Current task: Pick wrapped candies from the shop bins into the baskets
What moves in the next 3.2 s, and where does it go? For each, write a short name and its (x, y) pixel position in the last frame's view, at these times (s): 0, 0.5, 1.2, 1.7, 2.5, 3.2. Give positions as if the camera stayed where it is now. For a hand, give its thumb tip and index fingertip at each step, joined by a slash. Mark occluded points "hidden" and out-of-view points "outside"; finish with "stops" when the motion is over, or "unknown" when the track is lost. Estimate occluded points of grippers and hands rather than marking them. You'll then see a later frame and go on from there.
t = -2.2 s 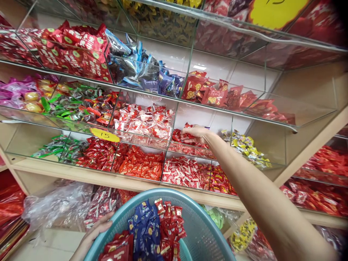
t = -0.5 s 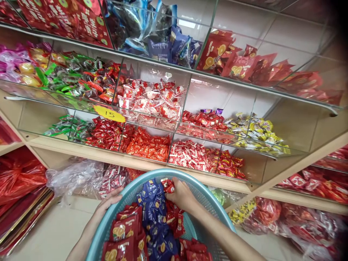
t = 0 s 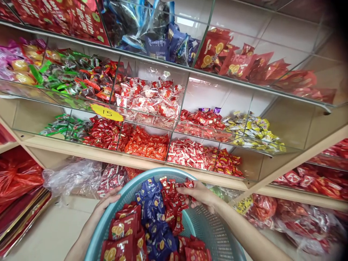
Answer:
handful of red wrapped candies: (186, 186) (172, 180) (165, 178) (175, 180) (176, 180) (185, 186)
right hand: (178, 188)/(179, 189) (170, 186)/(173, 180) (163, 181)/(167, 179) (172, 181)/(175, 183) (170, 178)/(175, 181) (183, 184)/(186, 185)

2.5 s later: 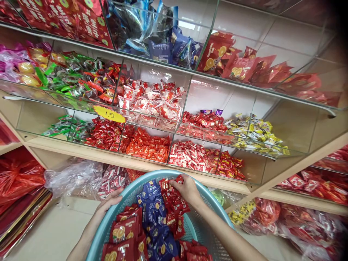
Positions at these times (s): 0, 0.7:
handful of red wrapped candies: (177, 182) (187, 188)
right hand: (172, 180)/(177, 183) (185, 187)/(187, 188)

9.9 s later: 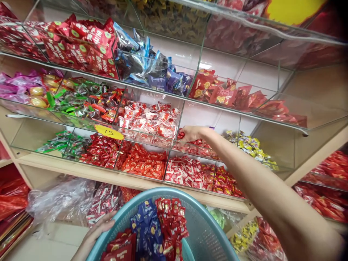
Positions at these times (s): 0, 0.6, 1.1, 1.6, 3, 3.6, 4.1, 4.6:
light blue plastic basket: hidden (162, 250) (160, 254) (159, 255) (159, 257) (160, 255) (160, 250) (160, 248)
handful of red wrapped candies: (181, 135) (209, 206) (189, 242) (186, 246) (181, 253) (180, 251) hidden hidden
right hand: (179, 148)/(180, 142) (203, 219)/(203, 215) (183, 247)/(186, 249) (180, 248)/(183, 248) outside/(177, 253) (185, 241)/(191, 253) outside unknown

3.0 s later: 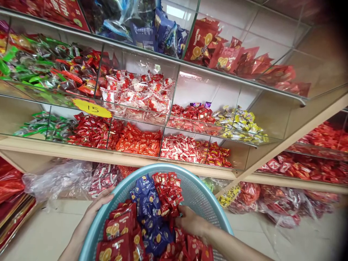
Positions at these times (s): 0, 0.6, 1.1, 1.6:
right hand: (178, 222)/(173, 214) (179, 205)/(184, 212) (185, 218)/(186, 224) unknown

